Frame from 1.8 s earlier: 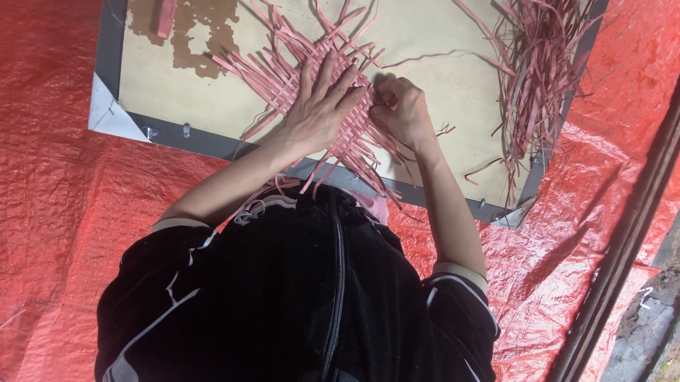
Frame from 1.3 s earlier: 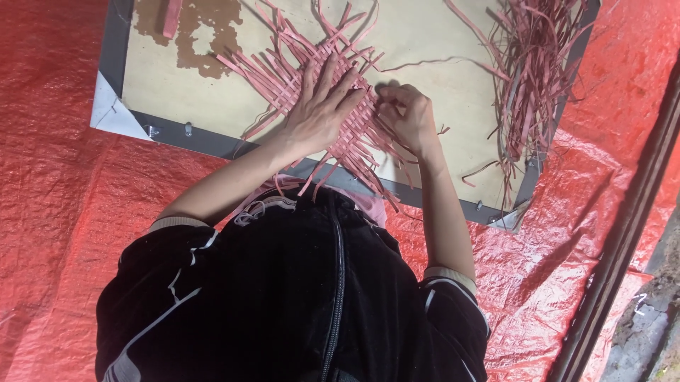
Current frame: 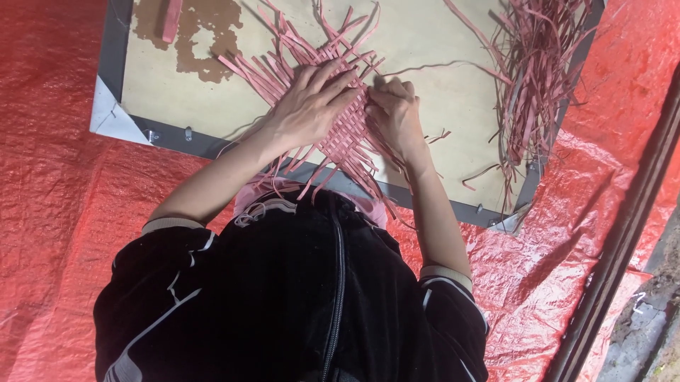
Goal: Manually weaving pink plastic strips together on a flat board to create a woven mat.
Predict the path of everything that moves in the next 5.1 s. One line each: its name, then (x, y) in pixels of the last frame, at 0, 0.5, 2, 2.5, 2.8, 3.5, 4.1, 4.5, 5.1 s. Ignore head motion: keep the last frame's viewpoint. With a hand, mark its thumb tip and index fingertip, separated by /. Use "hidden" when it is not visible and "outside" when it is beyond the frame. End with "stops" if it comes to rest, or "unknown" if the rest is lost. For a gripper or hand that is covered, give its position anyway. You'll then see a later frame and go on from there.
left hand: (338, 110)/(360, 85) (339, 110)/(359, 87) (359, 113)/(354, 90) (360, 104)/(356, 104) (360, 103)/(356, 102) (358, 99)/(354, 99) (345, 102)/(352, 96) (344, 105)/(350, 103) (349, 106)/(352, 106)
right hand: (368, 103)/(370, 105) (371, 105)/(368, 106) (373, 100)/(366, 91) (362, 104)/(369, 85) (362, 94)/(363, 88) (360, 103)/(357, 96) (358, 107)/(350, 104) (361, 113)/(354, 106) (359, 110)/(360, 103)

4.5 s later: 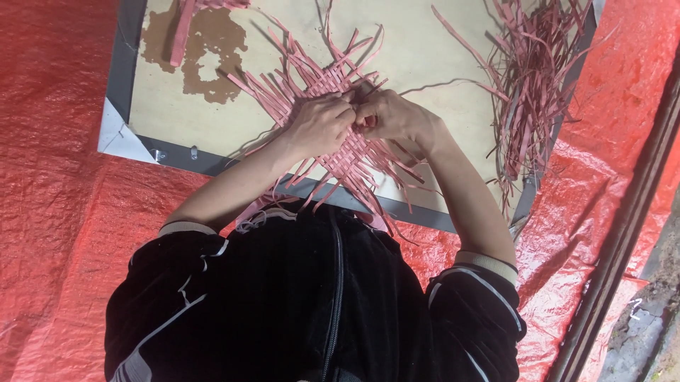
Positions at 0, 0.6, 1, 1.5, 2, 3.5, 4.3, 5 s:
pink woven mat with loose strip ends: (335, 123) (334, 123) (332, 123) (331, 124) (334, 124) (333, 122) (341, 119) (358, 102)
left hand: (344, 124)/(350, 122) (349, 124)/(352, 124) (347, 125)/(355, 122) (344, 125)/(350, 125) (355, 129)/(353, 126) (355, 129)/(351, 124) (368, 135)/(365, 129) (372, 123)/(379, 114)
right hand: (360, 132)/(353, 125) (359, 127)/(360, 120) (365, 127)/(363, 122) (358, 129)/(357, 124) (376, 114)/(373, 104) (373, 115)/(372, 114) (386, 121)/(388, 122) (391, 119)/(388, 111)

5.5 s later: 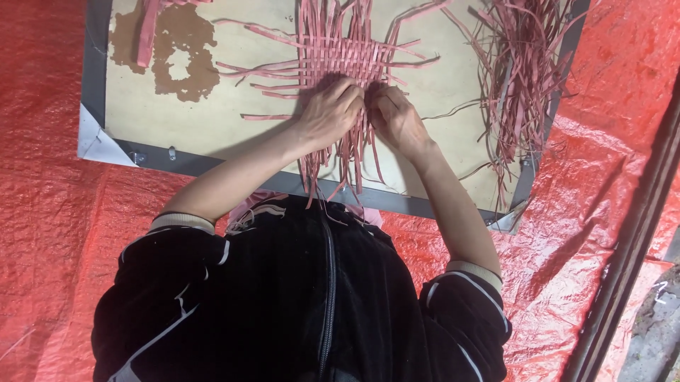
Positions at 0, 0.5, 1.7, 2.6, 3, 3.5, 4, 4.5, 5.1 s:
left hand: (355, 105)/(358, 95) (356, 106)/(354, 94) (357, 111)/(351, 111) (352, 103)/(352, 102) (354, 105)/(352, 102) (357, 105)/(354, 107) (356, 103)/(352, 104) (344, 111)/(352, 102) (355, 113)/(351, 109)
right hand: (371, 103)/(371, 106) (370, 99)/(372, 97) (374, 104)/(374, 106) (372, 107)/(374, 105) (376, 99)/(376, 99) (372, 106)/(369, 103) (364, 120)/(378, 104) (363, 121)/(370, 108) (380, 116)/(381, 107)

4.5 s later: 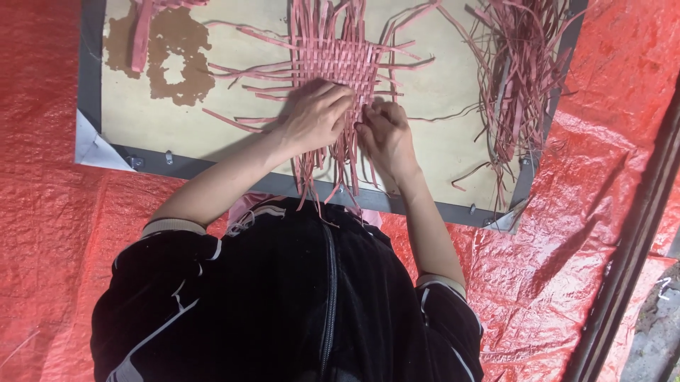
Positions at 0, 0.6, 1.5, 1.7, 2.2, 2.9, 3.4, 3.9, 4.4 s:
right hand: (359, 124)/(366, 110) (375, 118)/(376, 109) (367, 118)/(369, 117) (369, 114)/(372, 113) (357, 115)/(350, 114) (350, 110)/(361, 106) (353, 112)/(349, 107) (351, 114)/(350, 108) (348, 111)/(355, 108)

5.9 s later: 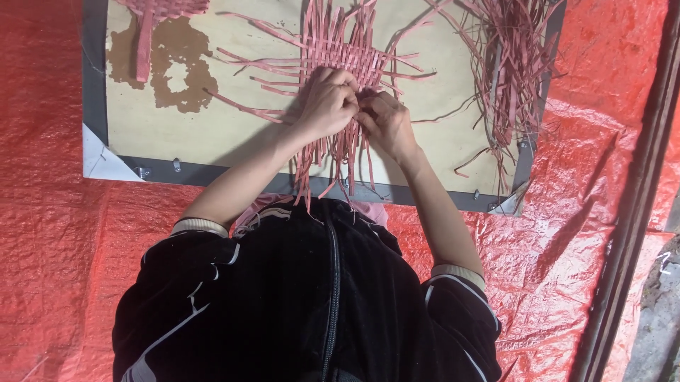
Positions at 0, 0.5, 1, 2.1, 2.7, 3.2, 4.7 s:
left hand: (355, 104)/(352, 108) (346, 101)/(355, 97) (342, 110)/(347, 105) (358, 109)/(368, 101) (361, 113)/(367, 96) (349, 96)/(351, 102) (359, 92)/(363, 94)
right hand: (355, 114)/(362, 107) (359, 109)/(360, 105) (343, 116)/(353, 114) (376, 107)/(378, 100) (371, 121)/(378, 112) (369, 120)/(378, 111) (367, 104)/(378, 101)

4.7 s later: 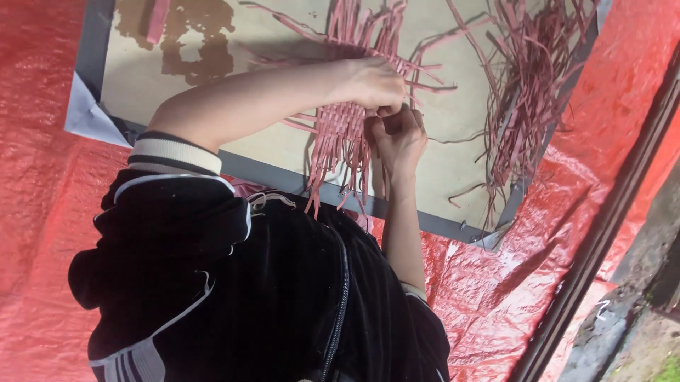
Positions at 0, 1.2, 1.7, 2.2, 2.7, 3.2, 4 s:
pink woven mat with loose strip ends: (353, 93) (353, 93) (355, 93) (353, 95) (358, 88) (344, 92) (325, 110)
left hand: (372, 108)/(375, 111) (369, 112)/(380, 101) (397, 114)/(394, 113) (383, 115)/(387, 113) (379, 122)/(375, 119) (337, 144)/(338, 118) (305, 166)/(308, 148)
right hand: (378, 122)/(389, 121) (379, 116)/(388, 128) (384, 123)/(389, 129) (382, 124)/(394, 119) (365, 141)/(374, 145) (382, 138)/(380, 128) (380, 128)/(374, 123)

